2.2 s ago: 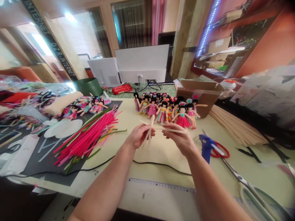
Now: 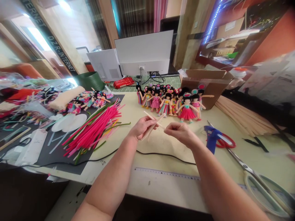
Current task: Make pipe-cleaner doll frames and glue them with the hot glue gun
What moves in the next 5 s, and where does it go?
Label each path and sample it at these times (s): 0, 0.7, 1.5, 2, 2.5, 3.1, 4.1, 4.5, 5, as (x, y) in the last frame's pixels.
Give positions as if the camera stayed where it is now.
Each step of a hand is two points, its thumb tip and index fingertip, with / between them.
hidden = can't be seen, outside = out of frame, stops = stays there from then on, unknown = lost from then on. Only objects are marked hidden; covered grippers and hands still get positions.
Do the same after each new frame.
right hand: (164, 131)/(168, 134) (165, 129)/(169, 132) (168, 125)/(170, 126) (167, 124)/(166, 125) (168, 124)/(167, 125) (168, 124)/(168, 125) (168, 124)/(169, 127) (169, 123)/(170, 127) (166, 124)/(166, 126)

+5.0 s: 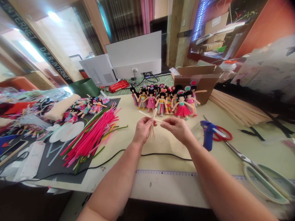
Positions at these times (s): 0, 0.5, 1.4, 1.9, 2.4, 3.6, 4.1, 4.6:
beige pipe-cleaner doll frame: (153, 120) (156, 121) (147, 117) (144, 115) (145, 115) (149, 118) stops
blue hot glue gun: (208, 131) (208, 131) (208, 131) (208, 126) (176, 116) (168, 125) stops
left hand: (155, 118)/(155, 121) (158, 121)/(157, 122) (148, 117)/(147, 116) (146, 117)/(145, 118) (145, 116)/(145, 118) (150, 120)/(150, 119) stops
right hand: (161, 123)/(162, 125) (164, 120)/(164, 120) (206, 144)/(216, 150) (200, 128)/(202, 132) (168, 119)/(167, 120) (163, 129)/(165, 129) (161, 128)/(166, 128) unknown

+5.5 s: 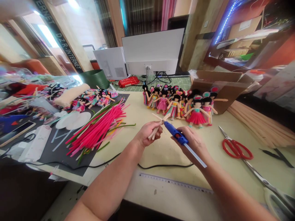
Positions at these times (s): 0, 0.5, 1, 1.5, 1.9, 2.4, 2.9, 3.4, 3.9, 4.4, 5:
blue hot glue gun: (177, 134) (180, 132) (182, 131) (182, 131) (183, 131) stops
right hand: (174, 137)/(176, 134) (175, 136)/(178, 133) (175, 134)/(180, 135) (175, 134)/(182, 137) (175, 134)/(182, 136) (175, 133)/(181, 135) (175, 133)/(182, 136) stops

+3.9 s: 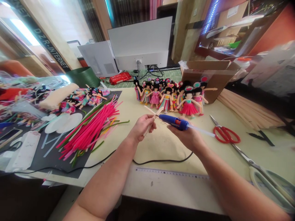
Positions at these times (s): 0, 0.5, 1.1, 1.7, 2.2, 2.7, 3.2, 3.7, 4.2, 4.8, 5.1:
beige pipe-cleaner doll frame: (155, 115) (155, 115) (154, 115) (155, 115) (146, 112) (151, 112) (155, 114) (160, 116) (162, 120) stops
blue hot glue gun: (176, 123) (176, 123) (176, 123) (174, 124) (189, 117) (203, 124) (215, 130) stops
left hand: (155, 118)/(155, 118) (155, 118)/(155, 118) (155, 116)/(155, 118) (155, 118)/(155, 118) (149, 114)/(147, 113) (152, 116)/(150, 114) (156, 117)/(154, 114) (162, 120)/(160, 117) (164, 121)/(162, 118) stops
right hand: (168, 125)/(176, 128) (168, 125)/(177, 128) (168, 126)/(176, 128) (168, 127)/(178, 129) (179, 121)/(180, 123) unknown

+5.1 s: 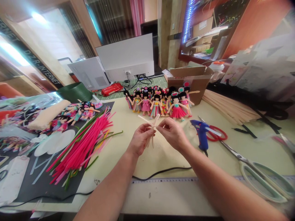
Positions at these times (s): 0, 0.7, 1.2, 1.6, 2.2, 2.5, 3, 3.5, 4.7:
left hand: (155, 130)/(152, 125) (156, 130)/(153, 127) (156, 131)/(154, 123) (149, 125)/(149, 124) (150, 126)/(149, 125) (150, 126)/(150, 125) (150, 126)/(149, 126) (150, 127)/(150, 126) (154, 128)/(153, 128)

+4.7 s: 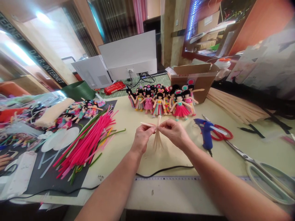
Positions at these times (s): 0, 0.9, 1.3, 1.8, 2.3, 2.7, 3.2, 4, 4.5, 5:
left hand: (157, 126)/(156, 126) (149, 123)/(149, 120) (158, 131)/(158, 130) (155, 129)/(155, 129) (155, 130)/(156, 130) (156, 130)/(156, 131) (154, 128)/(154, 129) (160, 130)/(158, 132) stops

